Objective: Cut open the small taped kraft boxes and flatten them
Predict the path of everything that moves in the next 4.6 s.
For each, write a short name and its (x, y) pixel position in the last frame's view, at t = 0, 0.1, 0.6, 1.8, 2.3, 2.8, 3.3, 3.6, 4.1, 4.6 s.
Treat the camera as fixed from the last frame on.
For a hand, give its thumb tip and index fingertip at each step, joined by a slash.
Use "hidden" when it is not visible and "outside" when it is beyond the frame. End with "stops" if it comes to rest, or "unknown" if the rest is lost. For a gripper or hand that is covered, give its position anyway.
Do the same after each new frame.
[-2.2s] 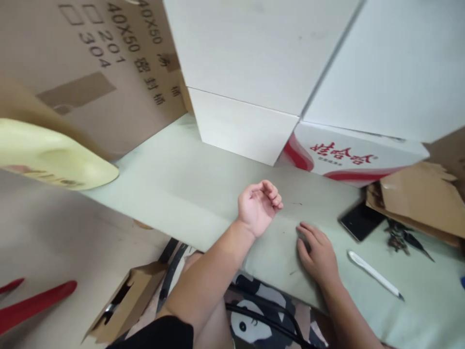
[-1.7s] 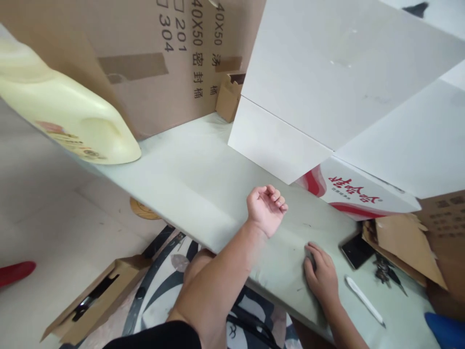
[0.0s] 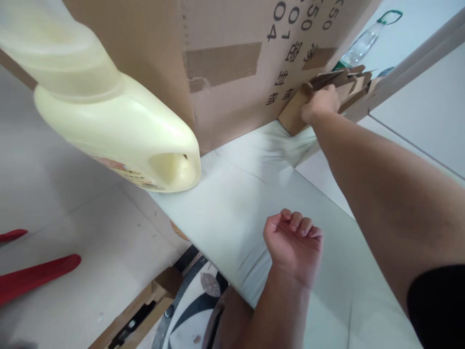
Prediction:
small taped kraft box: (309, 102) (310, 103) (300, 110) hidden hidden hidden hidden hidden hidden outside
left hand: (286, 217)/(285, 224) (285, 217)/(284, 225) (286, 216)/(293, 245) outside outside outside outside unknown
right hand: (302, 92)/(307, 102) (302, 94)/(310, 104) (286, 143)/(274, 141) outside unknown

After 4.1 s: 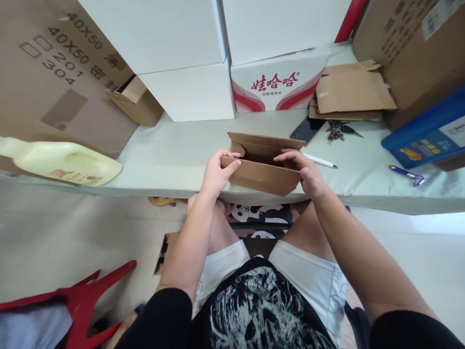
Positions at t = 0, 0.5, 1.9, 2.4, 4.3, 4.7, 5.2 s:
small taped kraft box: (264, 165) (265, 164) (264, 172) (266, 178) (271, 172) (269, 170) (275, 167)
left hand: (243, 159)/(232, 159) (242, 160)/(230, 144) (237, 161)/(239, 155) (227, 171)/(227, 155) unknown
right hand: (296, 168)/(278, 161) (285, 166)/(290, 155) (274, 198)/(279, 180) (289, 183)/(294, 170) (297, 164)/(298, 154) (290, 158)/(291, 149) (316, 150)/(316, 141)

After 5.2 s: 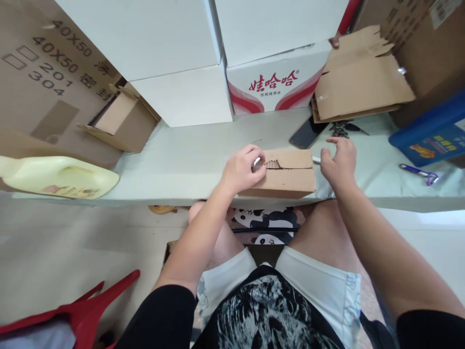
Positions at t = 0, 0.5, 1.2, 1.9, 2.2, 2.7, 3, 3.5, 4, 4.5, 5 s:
white pen-shaped craft knife: (318, 160) (319, 160) (304, 144) (292, 155) (286, 157) stops
left hand: (262, 167)/(263, 164) (261, 167)/(263, 163) (257, 172)/(260, 148) (257, 172)/(261, 143) (257, 173)/(262, 145) (257, 172)/(262, 147) (257, 172)/(261, 148) (257, 172)/(262, 149) (258, 172)/(262, 150) stops
right hand: (321, 151)/(321, 142) (318, 163)/(319, 164) (286, 136)/(287, 147) (273, 151)/(283, 164) (272, 152)/(271, 166) (268, 161)/(263, 161) (267, 162)/(262, 164) (271, 161)/(267, 167) (271, 160)/(267, 166) stops

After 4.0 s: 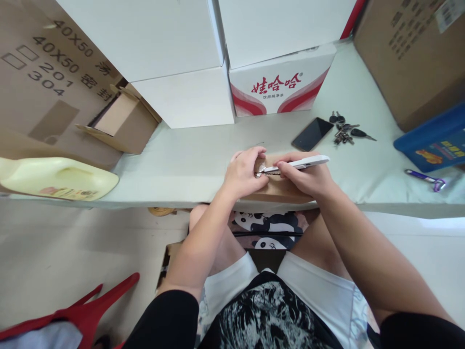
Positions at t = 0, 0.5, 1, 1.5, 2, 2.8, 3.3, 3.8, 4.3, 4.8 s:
left hand: (261, 176)/(266, 154) (261, 174)/(267, 155) (260, 174)/(266, 157) (261, 174)/(267, 158) (261, 174)/(267, 165) stops
right hand: (276, 165)/(271, 170) (274, 165)/(269, 167) (276, 164)/(270, 167) (275, 165)/(270, 167) (275, 164)/(269, 166) (275, 164)/(270, 165) (277, 163)/(274, 168) (283, 160)/(283, 169) (275, 164)/(271, 168) (274, 164)/(272, 168)

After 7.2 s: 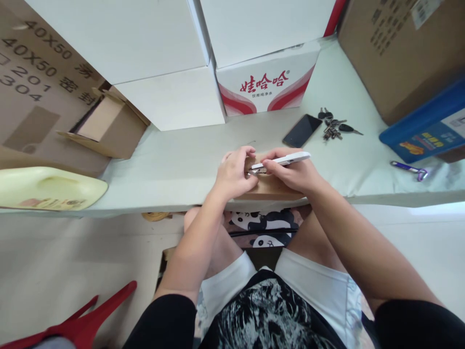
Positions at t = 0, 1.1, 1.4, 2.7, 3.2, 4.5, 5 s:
right hand: (262, 162)/(262, 168) (271, 162)/(274, 169) (266, 162)/(268, 168) (270, 161)/(275, 168) (265, 163)/(268, 170) (265, 161)/(269, 168) (263, 162)/(265, 168)

